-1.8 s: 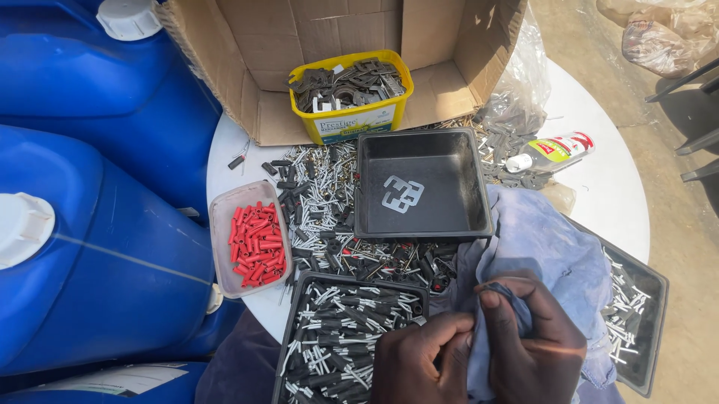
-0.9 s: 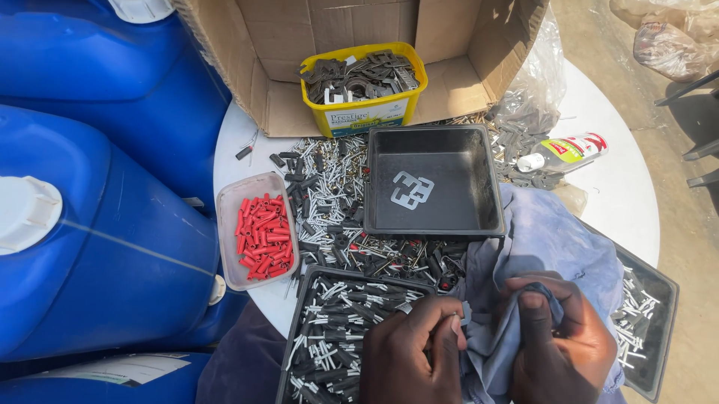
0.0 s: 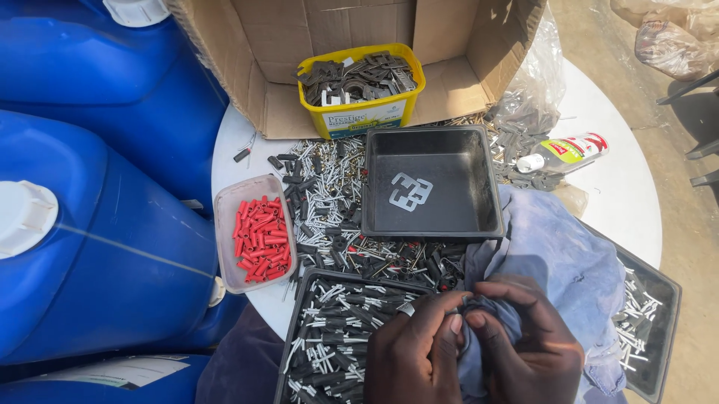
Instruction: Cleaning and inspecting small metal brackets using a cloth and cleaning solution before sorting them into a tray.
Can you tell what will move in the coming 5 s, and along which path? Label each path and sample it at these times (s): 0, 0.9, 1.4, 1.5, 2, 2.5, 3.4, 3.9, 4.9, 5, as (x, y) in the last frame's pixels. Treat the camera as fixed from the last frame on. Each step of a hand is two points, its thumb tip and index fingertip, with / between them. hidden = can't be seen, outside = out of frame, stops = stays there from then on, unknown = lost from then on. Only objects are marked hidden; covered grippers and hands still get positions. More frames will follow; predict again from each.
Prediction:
small flat metal bracket: (465, 301) (460, 301) (473, 295) (474, 294) (478, 299) (498, 309) (453, 309) (469, 311) (446, 298) (444, 301)
light blue cloth: (544, 267) (544, 271) (545, 271) (545, 269) (551, 273) (559, 277) (547, 274) stops
left hand: (453, 319)/(464, 294) (440, 310)/(468, 288) (453, 309)/(479, 286) (456, 314)/(479, 285) (458, 319)/(485, 287) (479, 332)/(503, 309) (460, 312)/(460, 316) (461, 317)/(475, 297) (435, 305)/(445, 286) (433, 305)/(444, 287)
right hand: (473, 310)/(480, 292) (501, 319)/(515, 315) (475, 298)/(478, 308) (483, 295)/(487, 301) (486, 301)/(486, 308) (521, 294)/(527, 303) (476, 319)/(483, 313) (487, 311)/(495, 314) (489, 321)/(492, 311) (490, 331)/(484, 318)

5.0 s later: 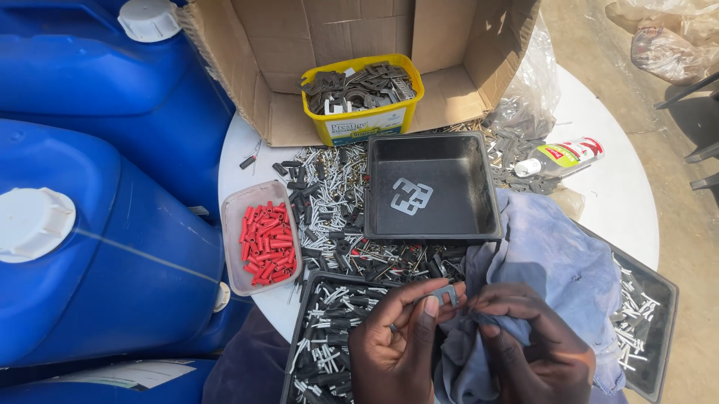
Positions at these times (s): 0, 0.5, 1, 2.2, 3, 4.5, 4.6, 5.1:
small flat metal bracket: (444, 295) (464, 305) (466, 312) (486, 323) (466, 330) (468, 309) (469, 311) (474, 312)
left hand: (433, 299)/(444, 283) (454, 316)/(465, 297) (455, 318)/(468, 305) (465, 316)/(480, 322) (459, 308)/(463, 319) (462, 316)/(474, 302) (460, 316)/(471, 303) (459, 322)/(467, 306)
right hand: (488, 324)/(482, 312) (474, 306)/(470, 288) (485, 313)/(479, 298) (499, 358)/(492, 330) (508, 358)/(506, 333) (488, 314)/(498, 309) (482, 310)/(499, 314) (487, 316)/(499, 310)

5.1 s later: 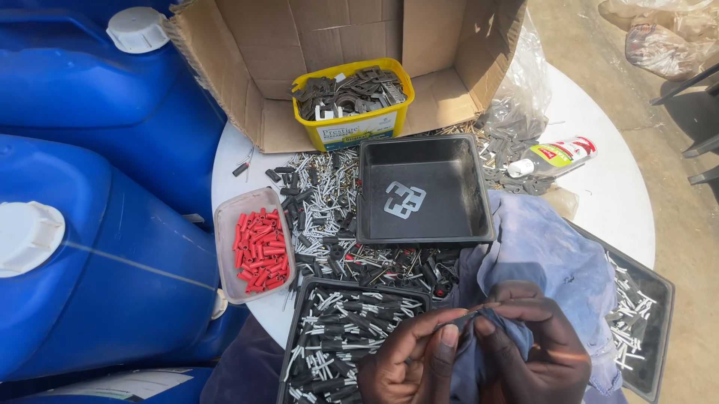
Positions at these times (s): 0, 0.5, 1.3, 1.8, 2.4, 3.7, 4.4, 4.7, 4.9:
small flat metal bracket: (465, 318) (453, 321) (454, 318) (462, 321) (454, 315) (439, 324) (441, 334) (401, 324) (437, 316)
left hand: (450, 329)/(458, 313) (443, 326)/(452, 312) (444, 321)/(453, 310) (452, 326)/(460, 308) (449, 322)/(452, 307) (434, 323)/(443, 319) (439, 336)/(450, 338) (407, 325)/(420, 321) (430, 316)/(437, 305)
right hand: (478, 322)/(490, 315) (469, 323)/(468, 310) (513, 311)/(515, 306) (475, 325)/(475, 312) (478, 338)/(474, 306) (491, 327)/(480, 304) (511, 329)/(504, 315) (487, 355)/(479, 341) (484, 355)/(484, 344)

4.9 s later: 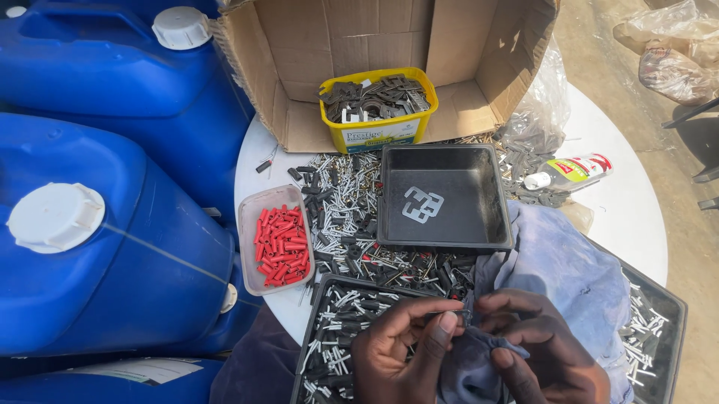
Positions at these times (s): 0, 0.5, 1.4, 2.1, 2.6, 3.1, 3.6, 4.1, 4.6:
small flat metal bracket: (458, 314) (490, 322) (470, 312) (467, 316) (492, 348) (480, 345) (469, 315) (481, 314) (448, 301)
light blue cloth: (550, 282) (552, 282) (542, 278) (548, 281) (554, 283) (555, 283) (553, 279) (566, 276) (543, 287)
left hand: (452, 314)/(458, 305) (478, 325)/(488, 316) (456, 316)/(470, 303) (451, 316)/(464, 301) (478, 339)/(497, 336) (464, 338)/(483, 335) (454, 314)/(471, 294) (470, 316)/(481, 294) (424, 300)/(453, 275)
right hand: (502, 355)/(502, 344) (494, 335)/(492, 317) (483, 331)/(500, 317) (502, 331)/(508, 321) (520, 333)/(504, 335) (524, 337)/(498, 336) (557, 306)/(525, 310) (569, 348)/(525, 296) (530, 352)/(526, 342)

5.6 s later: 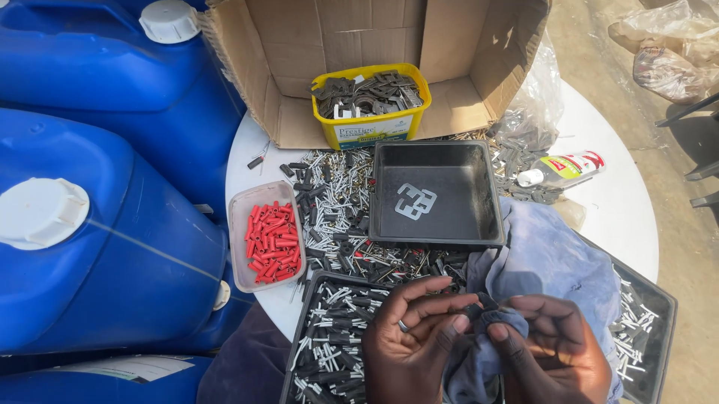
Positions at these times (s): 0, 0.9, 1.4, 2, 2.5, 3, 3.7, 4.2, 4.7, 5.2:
small flat metal bracket: (476, 306) (463, 301) (473, 309) (486, 307) (426, 290) (424, 298) (443, 345) (463, 325) stops
left hand: (466, 316)/(448, 282) (450, 307)/(447, 296) (462, 315)/(474, 303) (464, 318)/(470, 305) (421, 297)/(423, 286) (413, 302)/(423, 273) (421, 334)/(422, 296) (441, 314)/(446, 301) (457, 325)/(461, 304) (454, 324)/(456, 309)
right hand: (491, 327)/(518, 305) (479, 322)/(515, 330) (487, 314)/(497, 302) (473, 323)/(486, 312) (496, 309)/(494, 287) (483, 349)/(498, 337) (528, 396)/(488, 371) (480, 343)/(491, 330) (479, 339)/(470, 304) (475, 336)/(469, 309)

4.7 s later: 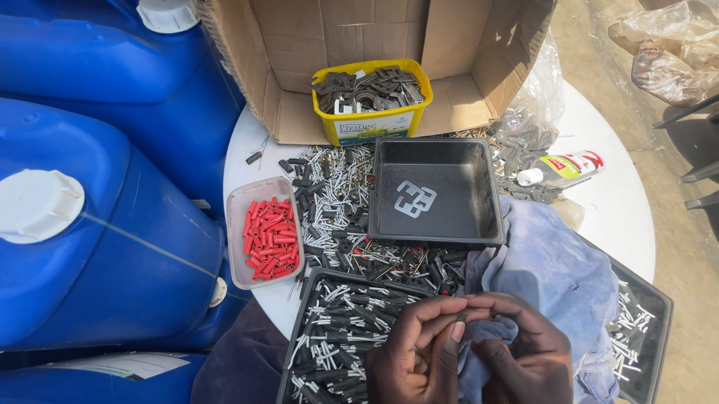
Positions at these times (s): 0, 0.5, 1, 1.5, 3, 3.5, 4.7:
left hand: (459, 323)/(463, 302) (455, 322)/(457, 308) (451, 320)/(453, 306) (449, 319)/(454, 307) (439, 310)/(442, 297) (450, 323)/(467, 296) (466, 328)/(464, 305)
right hand: (479, 338)/(471, 302) (475, 334)/(469, 307) (472, 324)/(463, 305) (474, 333)/(459, 307) (510, 331)/(478, 287) (474, 311)/(476, 300) (507, 308)/(466, 287)

